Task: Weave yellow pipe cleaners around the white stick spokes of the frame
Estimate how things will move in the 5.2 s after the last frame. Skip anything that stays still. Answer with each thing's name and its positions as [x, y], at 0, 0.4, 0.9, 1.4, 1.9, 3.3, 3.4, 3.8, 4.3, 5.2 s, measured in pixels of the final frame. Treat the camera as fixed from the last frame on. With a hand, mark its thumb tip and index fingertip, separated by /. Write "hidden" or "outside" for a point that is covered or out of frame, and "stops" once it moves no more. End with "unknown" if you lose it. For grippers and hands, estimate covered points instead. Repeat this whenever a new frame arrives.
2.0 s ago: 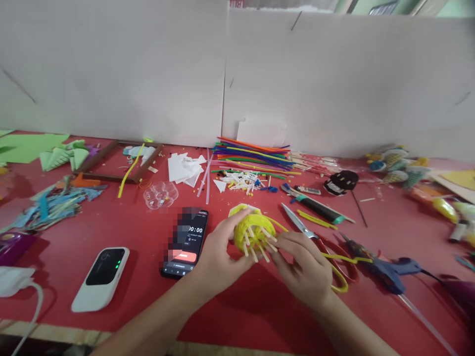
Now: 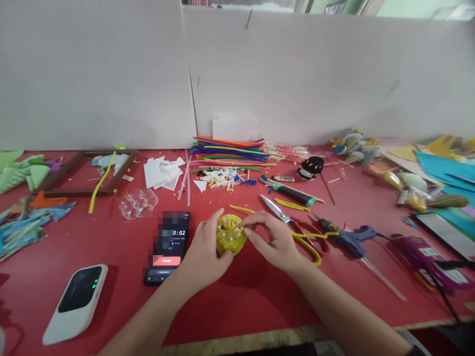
long yellow pipe cleaner: [294, 234] [297, 234] [263, 210] [251, 245] [296, 250] [294, 304] [288, 304] [262, 259] [278, 237] [288, 259]
left hand: [225, 249]/[224, 212] [221, 248]/[222, 212] [222, 234]/[221, 205] [213, 247]/[224, 245] [214, 253]/[223, 251] [214, 242]/[213, 250] [208, 235]/[209, 237] [226, 255]/[215, 209] [233, 243]/[214, 215] [234, 245]/[217, 216]
right hand: [247, 230]/[243, 225] [255, 214]/[252, 212] [266, 213]/[264, 217] [252, 247]/[248, 250] [245, 248]/[236, 251] [253, 266]/[248, 271] [256, 262]/[255, 270] [265, 255]/[260, 260] [268, 233]/[262, 237] [255, 242]/[243, 242]

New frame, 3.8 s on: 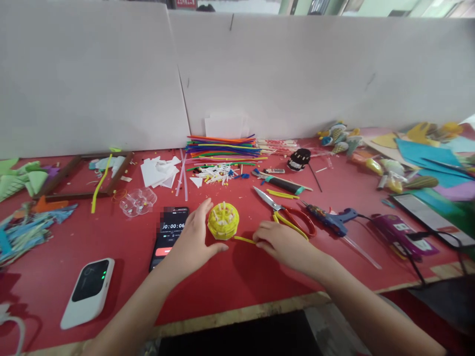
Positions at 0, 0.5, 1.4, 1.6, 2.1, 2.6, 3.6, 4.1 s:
long yellow pipe cleaner: [256, 243] [268, 222] [275, 236] [276, 237] [277, 237] [276, 238] [305, 211] [295, 220]
left hand: [223, 242]/[211, 201] [229, 230]/[211, 207] [229, 231]/[214, 208] [228, 232]/[215, 209] [224, 229]/[215, 210] [223, 229]/[215, 210] [226, 241]/[220, 214] [216, 231]/[207, 210]
right hand: [259, 240]/[255, 245] [260, 219]/[255, 224] [248, 227]/[237, 228] [246, 226]/[235, 228] [243, 231]/[234, 231] [241, 230]/[234, 230] [246, 222]/[241, 231] [243, 231]/[236, 234]

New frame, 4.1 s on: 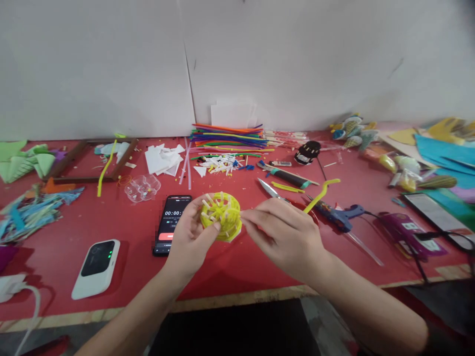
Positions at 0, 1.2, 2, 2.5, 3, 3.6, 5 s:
yellow woven frame with white stick spokes: [222, 216] [223, 216] [212, 205] [214, 209] [220, 208] [227, 215] [221, 208]
long yellow pipe cleaner: [303, 212] [243, 223] [241, 259] [259, 260] [256, 257] [263, 229] [268, 257]
left hand: [220, 219]/[211, 199] [225, 227]/[213, 204] [219, 219]/[198, 199] [221, 226]/[203, 201] [228, 226]/[208, 203] [228, 236]/[220, 206] [227, 225]/[211, 201]
right hand: [248, 221]/[240, 223] [244, 223]/[235, 224] [228, 223]/[222, 217] [228, 219]/[232, 218] [233, 221]/[239, 222] [247, 225]/[238, 224] [241, 216]/[244, 218]

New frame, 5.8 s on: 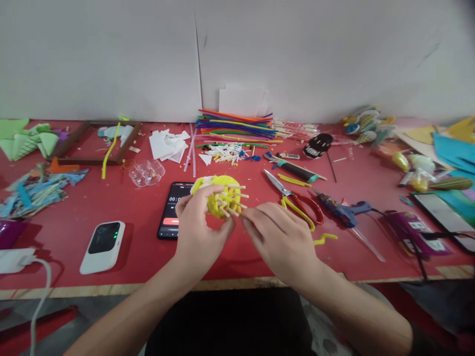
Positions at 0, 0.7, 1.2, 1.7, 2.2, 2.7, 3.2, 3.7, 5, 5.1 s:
yellow woven frame with white stick spokes: [221, 196] [232, 204] [236, 207] [234, 201] [232, 199] [235, 201] [237, 205] [239, 207] [244, 214] [244, 214]
long yellow pipe cleaner: [293, 237] [267, 224] [260, 223] [291, 224] [261, 211] [289, 248] [287, 250] [286, 251] [284, 254] [283, 257]
left hand: [226, 212]/[224, 190] [236, 223]/[247, 210] [235, 230]/[243, 206] [238, 219]/[226, 194] [234, 218]/[225, 196] [238, 226]/[228, 199] [239, 234]/[232, 204] [242, 237]/[233, 205] [247, 237]/[237, 204] [246, 239]/[236, 205]
right hand: [245, 216]/[242, 217] [256, 217]/[251, 222] [268, 222]/[264, 221] [268, 214]/[267, 214] [265, 214]/[262, 214] [255, 218]/[261, 219] [253, 219]/[264, 222] [254, 222]/[269, 224] [260, 222]/[265, 224] [263, 226]/[261, 228]

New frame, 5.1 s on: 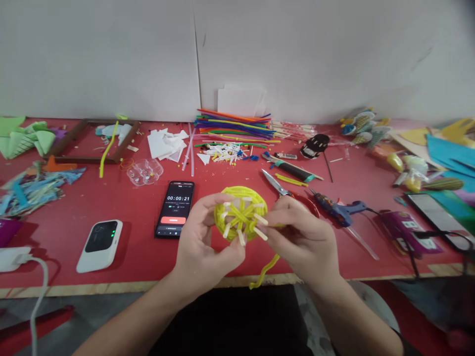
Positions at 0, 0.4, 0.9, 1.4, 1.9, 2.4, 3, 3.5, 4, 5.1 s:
long yellow pipe cleaner: [278, 254] [283, 253] [291, 241] [288, 242] [288, 240] [288, 239] [290, 248] [289, 246] [283, 245] [288, 246]
left hand: [242, 237]/[233, 203] [243, 243]/[235, 206] [256, 237]/[240, 202] [248, 234]/[237, 200] [250, 238]/[239, 203] [245, 242]/[240, 209] [246, 239]/[248, 214] [244, 238]/[248, 215] [243, 228]/[231, 196] [238, 231]/[230, 203]
right hand: [259, 224]/[257, 225] [264, 231]/[257, 230] [264, 234]/[264, 231] [266, 233]/[262, 231] [265, 234]/[262, 234] [266, 231]/[269, 235] [263, 228]/[268, 235] [263, 229]/[270, 234] [255, 219]/[264, 222] [264, 222]/[260, 224]

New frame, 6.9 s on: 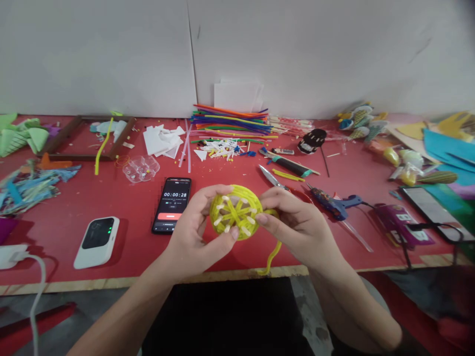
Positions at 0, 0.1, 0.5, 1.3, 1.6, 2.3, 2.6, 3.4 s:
yellow woven frame with white stick spokes: [235, 212] [235, 211] [223, 202] [229, 206] [228, 208] [227, 207] [230, 208] [230, 210]
long yellow pipe cleaner: [281, 241] [281, 241] [259, 217] [273, 224] [269, 233] [275, 231] [276, 231] [270, 226]
left hand: [236, 228]/[231, 193] [235, 227]/[228, 195] [225, 224]/[229, 198] [233, 223]/[221, 191] [234, 219]/[223, 191] [234, 236]/[224, 199] [236, 236]/[240, 206] [230, 231]/[226, 196]
right hand: [256, 215]/[253, 215] [254, 213]/[254, 211] [257, 212]/[264, 225] [250, 215]/[257, 214] [253, 226]/[239, 224] [253, 226]/[251, 229] [244, 232]/[260, 237] [246, 227]/[257, 215]

